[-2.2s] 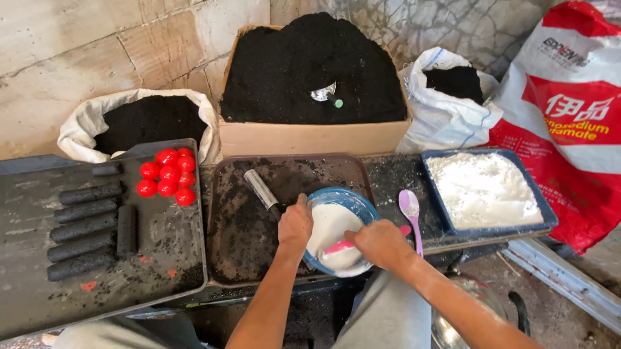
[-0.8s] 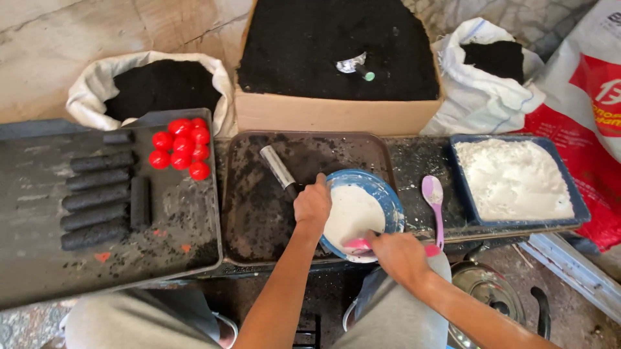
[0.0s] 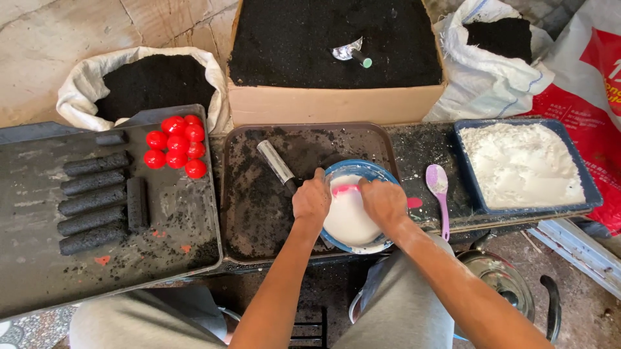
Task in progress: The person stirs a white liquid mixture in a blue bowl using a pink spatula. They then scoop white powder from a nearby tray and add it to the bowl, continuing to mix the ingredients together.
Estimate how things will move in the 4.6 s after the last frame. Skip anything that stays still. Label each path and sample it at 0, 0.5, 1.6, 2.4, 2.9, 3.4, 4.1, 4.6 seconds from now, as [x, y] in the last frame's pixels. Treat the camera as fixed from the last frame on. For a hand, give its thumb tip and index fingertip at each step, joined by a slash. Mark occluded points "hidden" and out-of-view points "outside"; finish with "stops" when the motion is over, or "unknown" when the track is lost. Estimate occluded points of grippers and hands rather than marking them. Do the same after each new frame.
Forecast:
pink plastic spatula: [357, 190] [369, 181] [346, 210] [386, 190] [364, 186] [348, 207] [396, 202] [369, 186]
left hand: [329, 180]/[322, 175] [324, 201]/[310, 191] [316, 198]/[306, 183] [324, 197]/[315, 182] [327, 183]/[321, 188] [323, 189]/[313, 184] [326, 191]/[316, 187] [326, 189]/[317, 188]
right hand: [370, 194]/[367, 195] [383, 188]/[377, 183] [348, 218]/[351, 221] [396, 189]/[399, 202] [369, 199]/[374, 196] [350, 217]/[351, 216] [408, 206]/[410, 207] [371, 198]/[380, 200]

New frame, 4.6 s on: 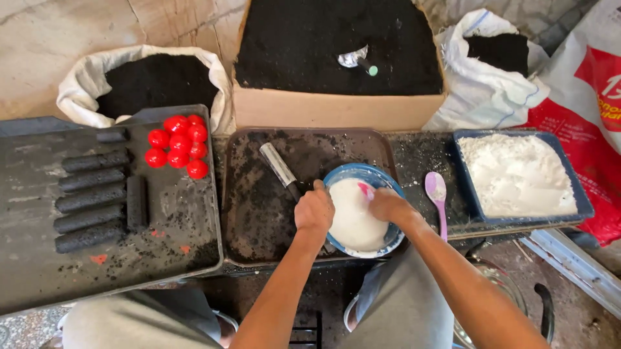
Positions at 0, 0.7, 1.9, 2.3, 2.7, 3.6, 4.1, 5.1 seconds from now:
pink plastic spatula: [369, 192] [350, 227] [362, 198] [353, 220] [381, 240] [352, 213] [379, 227] [365, 230]
right hand: [371, 204]/[379, 206] [357, 242]/[361, 237] [370, 209]/[374, 210] [359, 232]/[363, 234] [407, 246]/[403, 247] [360, 220]/[366, 223] [403, 235]/[384, 223] [370, 246]/[372, 238]

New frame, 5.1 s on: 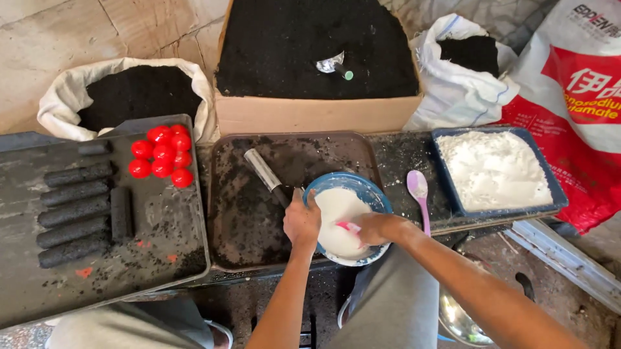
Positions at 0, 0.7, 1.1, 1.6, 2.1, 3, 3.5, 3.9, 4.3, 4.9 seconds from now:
pink plastic spatula: [350, 227] [369, 192] [354, 191] [331, 210] [344, 243] [358, 202] [368, 201] [362, 228] [348, 239] [377, 203]
left hand: [312, 192]/[300, 191] [315, 192]/[311, 190] [315, 185]/[313, 184] [311, 183]/[309, 179] [314, 184]/[311, 181] [315, 187]/[313, 182] [316, 188]/[312, 186] [315, 185]/[305, 182] [319, 185]/[310, 181] [321, 187]/[314, 182]
right hand: [355, 242]/[358, 234] [373, 191]/[377, 195] [364, 204]/[366, 205] [335, 217]/[337, 222] [360, 246]/[351, 241] [374, 204]/[370, 201] [390, 202]/[387, 211] [375, 229]/[379, 229] [350, 235]/[357, 241] [401, 210]/[390, 201]

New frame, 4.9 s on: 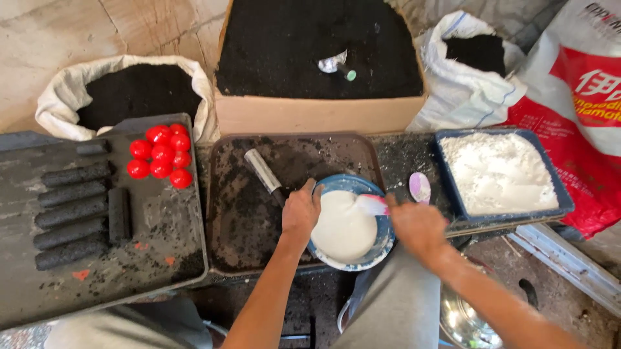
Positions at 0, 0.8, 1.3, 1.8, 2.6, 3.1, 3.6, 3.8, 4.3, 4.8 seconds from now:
pink plastic spatula: [379, 206] [341, 212] [357, 248] [355, 184] [340, 228] [366, 215] [359, 201] [348, 211] [349, 242] [372, 190]
right hand: [403, 213]/[393, 204] [344, 216]/[344, 217] [369, 250]/[351, 240] [372, 190]/[362, 184] [348, 245]/[349, 244] [385, 221]/[372, 213] [366, 203]/[368, 204] [357, 217]/[355, 219] [369, 245]/[358, 244] [383, 197]/[380, 194]

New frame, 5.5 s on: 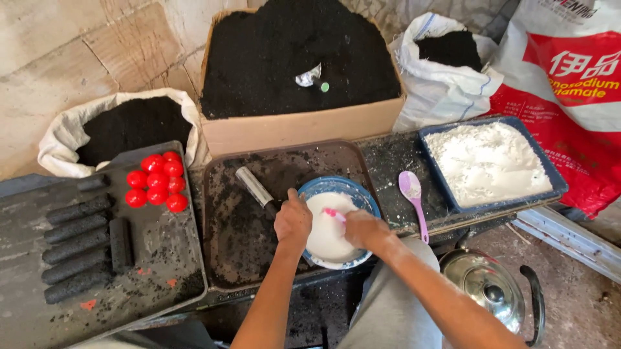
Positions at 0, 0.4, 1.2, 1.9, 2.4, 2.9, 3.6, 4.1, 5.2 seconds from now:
pink plastic spatula: [339, 216] [336, 241] [346, 196] [330, 235] [363, 224] [352, 200] [331, 237] [361, 240] [325, 225]
left hand: [304, 196]/[292, 192] [304, 198]/[294, 193] [299, 198]/[296, 192] [301, 196]/[296, 192] [304, 198]/[301, 193] stops
right hand: [349, 232]/[350, 232] [346, 251]/[348, 251] [355, 207]/[362, 205] [334, 242]/[338, 242] [381, 230]/[386, 232] [363, 211]/[367, 214] [338, 248]/[342, 251] [376, 242]/[380, 245] [329, 232]/[334, 234]

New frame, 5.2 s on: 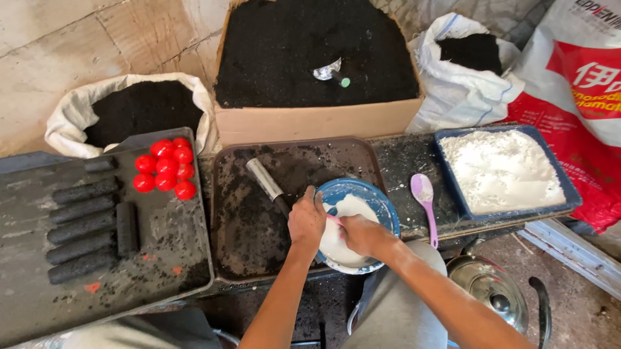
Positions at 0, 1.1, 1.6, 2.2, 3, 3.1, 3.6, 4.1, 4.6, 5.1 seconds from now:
pink plastic spatula: [337, 222] [364, 203] [354, 234] [359, 237] [406, 170] [409, 168] [421, 150] [380, 193] [364, 205] [342, 227]
right hand: [341, 230]/[344, 232] [378, 205]/[377, 208] [364, 243]/[374, 247] [362, 248]/[376, 256] [415, 174]/[418, 197] [426, 171]/[425, 194] [456, 157]/[454, 168] [395, 199]/[395, 199] [376, 214]/[377, 218] [345, 232]/[352, 237]

